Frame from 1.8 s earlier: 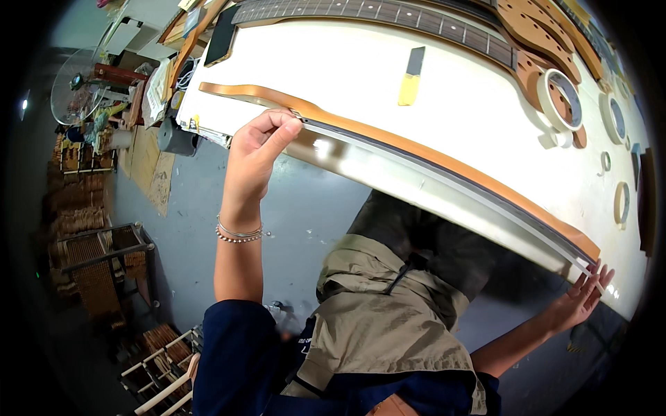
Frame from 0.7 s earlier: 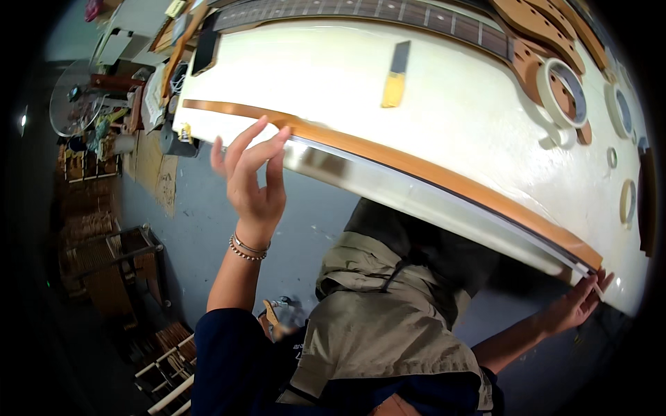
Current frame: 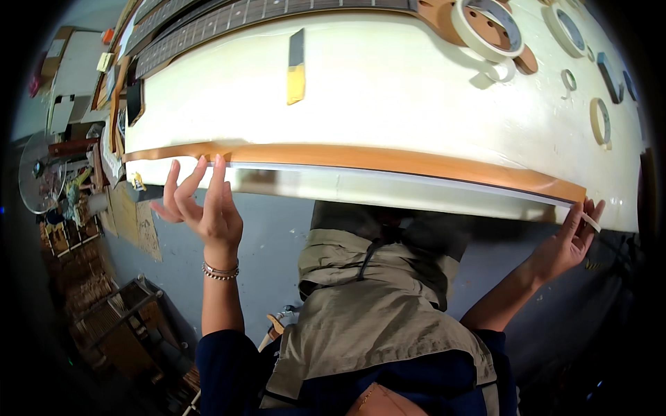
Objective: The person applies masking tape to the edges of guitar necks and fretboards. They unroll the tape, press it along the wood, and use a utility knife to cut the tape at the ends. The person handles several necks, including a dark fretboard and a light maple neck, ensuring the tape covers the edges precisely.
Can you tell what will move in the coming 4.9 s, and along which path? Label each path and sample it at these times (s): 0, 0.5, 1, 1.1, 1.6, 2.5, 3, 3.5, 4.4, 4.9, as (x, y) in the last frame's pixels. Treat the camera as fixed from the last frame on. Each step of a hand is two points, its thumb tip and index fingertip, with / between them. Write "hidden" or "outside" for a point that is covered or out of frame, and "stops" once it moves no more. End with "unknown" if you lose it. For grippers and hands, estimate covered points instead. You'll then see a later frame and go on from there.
wooden guitar neck with taped fretboard: (369, 160) (405, 163) (431, 163) (425, 165) (453, 169) (480, 175) (490, 315) (463, 358) (271, 61) (349, 119)
narrow masking tape roll: (590, 222) (587, 222) (583, 220) (583, 219) (592, 218) (586, 204) (552, 249) (530, 267) hidden (497, 168)
left hand: (221, 177)/(224, 159) (313, 179)/(330, 167) (449, 193)/(466, 178) (472, 194)/(490, 183) (508, 189)/(531, 188) (552, 199)/(580, 194) (471, 305)/(527, 299) (443, 341)/(490, 353) unknown
right hand: (580, 208)/(598, 204) (574, 204)/(597, 201) (569, 199)/(594, 198) (568, 198)/(594, 199) (589, 207)/(598, 196) (581, 196)/(581, 183) (558, 258)/(564, 212) (525, 288)/(537, 224) unknown

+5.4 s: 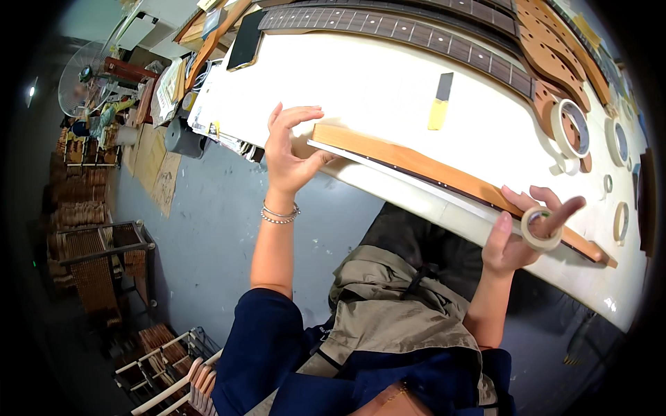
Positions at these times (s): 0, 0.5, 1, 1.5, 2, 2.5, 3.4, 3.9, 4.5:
wooden guitar neck with taped fretboard: (453, 181) (458, 173) (454, 169) (460, 173) (455, 175) (453, 183) (511, 206) (528, 213) (506, 210)
narrow masking tape roll: (541, 229) (577, 270) (546, 217) (613, 280) (618, 284) (619, 286) (614, 283) (612, 280) (611, 278)
left hand: (335, 149)/(317, 114) (338, 146)/(311, 109) (331, 144)/(307, 140) (327, 142)/(302, 145) (321, 141)/(315, 136) (351, 158)/(342, 146) (473, 208)/(489, 195) (545, 237)/(558, 229) (570, 249)/(594, 248)
right hand: (507, 211)/(582, 192) (526, 222)/(608, 199) (509, 200)/(570, 175) (613, 279)/(621, 264) (618, 270)/(621, 262) (615, 269)/(618, 264) (611, 262)/(625, 269) (609, 258)/(624, 269) (605, 256)/(623, 266)

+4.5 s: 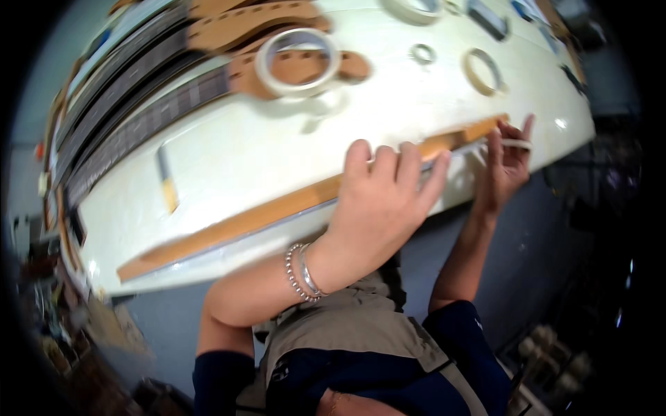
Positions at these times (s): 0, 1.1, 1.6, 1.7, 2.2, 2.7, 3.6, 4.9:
wooden guitar neck with taped fretboard: (297, 204) (207, 206) (198, 218) (199, 219) (192, 213) (211, 204) (204, 210) (199, 187)
narrow masking tape roll: (516, 144) (418, 156) (417, 157) (418, 159) (457, 178) (478, 165) stops
utility blade with yellow taped grip: (166, 180) (168, 174) (295, 211) (295, 211) (289, 211) (172, 179) (149, 192) (149, 192)
left hand: (401, 184)/(441, 153) (159, 172)/(155, 164) (294, 207)/(270, 169) (293, 206)/(271, 169) (288, 206)/(266, 170) (173, 174)/(159, 137) (282, 227)/(261, 195) (116, 237)/(105, 212)
right hand: (486, 131)/(526, 119) (360, 151)/(425, 111) (357, 153)/(421, 111) (357, 155)/(421, 112) (430, 197)/(454, 179) (330, 162)/(341, 146) (365, 163)/(368, 162) (376, 232)/(374, 192)

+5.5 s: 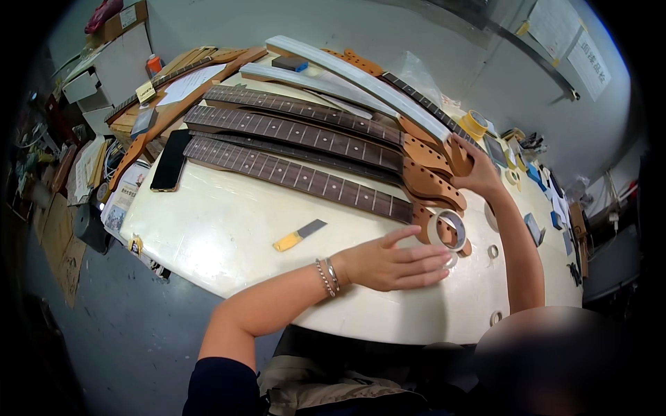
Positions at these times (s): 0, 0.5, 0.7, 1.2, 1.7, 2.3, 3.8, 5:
wooden guitar neck with taped fretboard: (375, 87) (343, 86) (351, 91) (338, 89) stops
guitar neck with bare dark fretboard: (328, 187) (328, 187) (328, 187) (316, 178) (325, 199) (371, 293) (379, 301) (383, 303)
wide white masking tape roll: (446, 231) (446, 231) (446, 231) (446, 231) (470, 263) (456, 301) (477, 323) (481, 321)
left hand: (420, 266)/(446, 269) (414, 254)/(426, 247) (415, 260)/(422, 258) (420, 281)/(430, 285) (339, 279)/(357, 260) (313, 284)/(327, 257) (352, 305)/(345, 274) (354, 307)/(342, 274)
right hand: (457, 179)/(456, 135) (414, 133)/(409, 103) (417, 133)/(416, 114) (352, 206)/(363, 176) (379, 240)/(393, 207) (437, 308)/(457, 297) (430, 308)/(438, 309) (428, 310)/(433, 305)

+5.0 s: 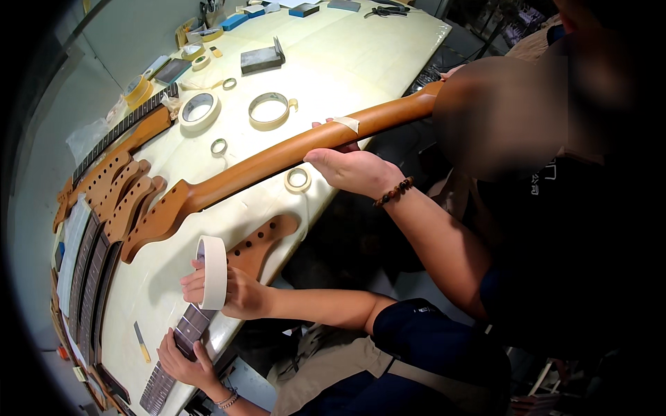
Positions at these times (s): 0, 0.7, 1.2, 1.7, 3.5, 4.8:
guitar neck with bare dark fretboard: (195, 320) (195, 322) (195, 324) (193, 297) stops
wide white masking tape roll: (211, 272) (217, 271) (217, 272) (185, 277) (187, 264) (187, 264)
glossy wooden guitar neck with tape tag: (286, 155) (286, 155) (286, 155) (286, 155) (341, 171) hidden
left hand: (195, 339)/(170, 332) (195, 340)/(170, 332) (196, 340)/(170, 332) (150, 330)/(135, 313) unknown
right hand: (203, 296)/(191, 297) (207, 295)/(193, 299) (204, 301)/(192, 295) (201, 306)/(189, 289) (343, 174)/(322, 127) (306, 192)/(301, 185)

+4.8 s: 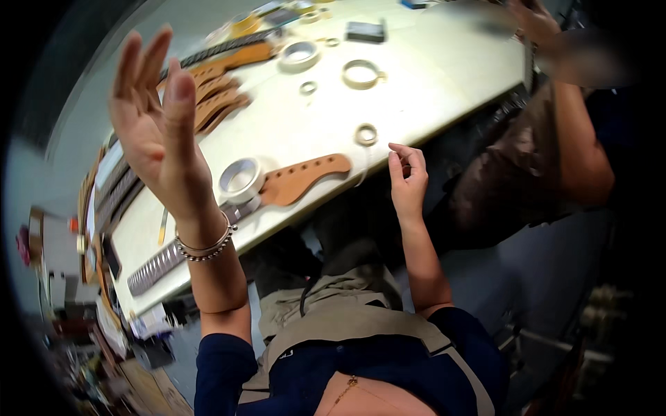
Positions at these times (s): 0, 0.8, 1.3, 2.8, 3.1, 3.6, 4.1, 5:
guitar neck with bare dark fretboard: (231, 214) (224, 231) (235, 226) (229, 228) (230, 227) (228, 230) (206, 259) (206, 259)
wide white masking tape roll: (241, 181) (229, 151) (271, 147) (268, 152) (255, 155) (249, 161) (290, 173) (362, 141)
left hand: (180, 78)/(141, 40) (212, 254)/(191, 235) (211, 259)/(188, 238) (210, 257)/(193, 238) (209, 256)/(191, 239) (208, 258)/(192, 242) (210, 249)/(197, 225) (124, 303)/(125, 302)
right hand: (392, 155)/(389, 147) (228, 154)/(228, 143) (243, 169)/(235, 158) (252, 173)/(238, 164) (241, 179)/(230, 170) (233, 186)/(225, 179) (258, 191)/(278, 149) (323, 166)/(331, 131)

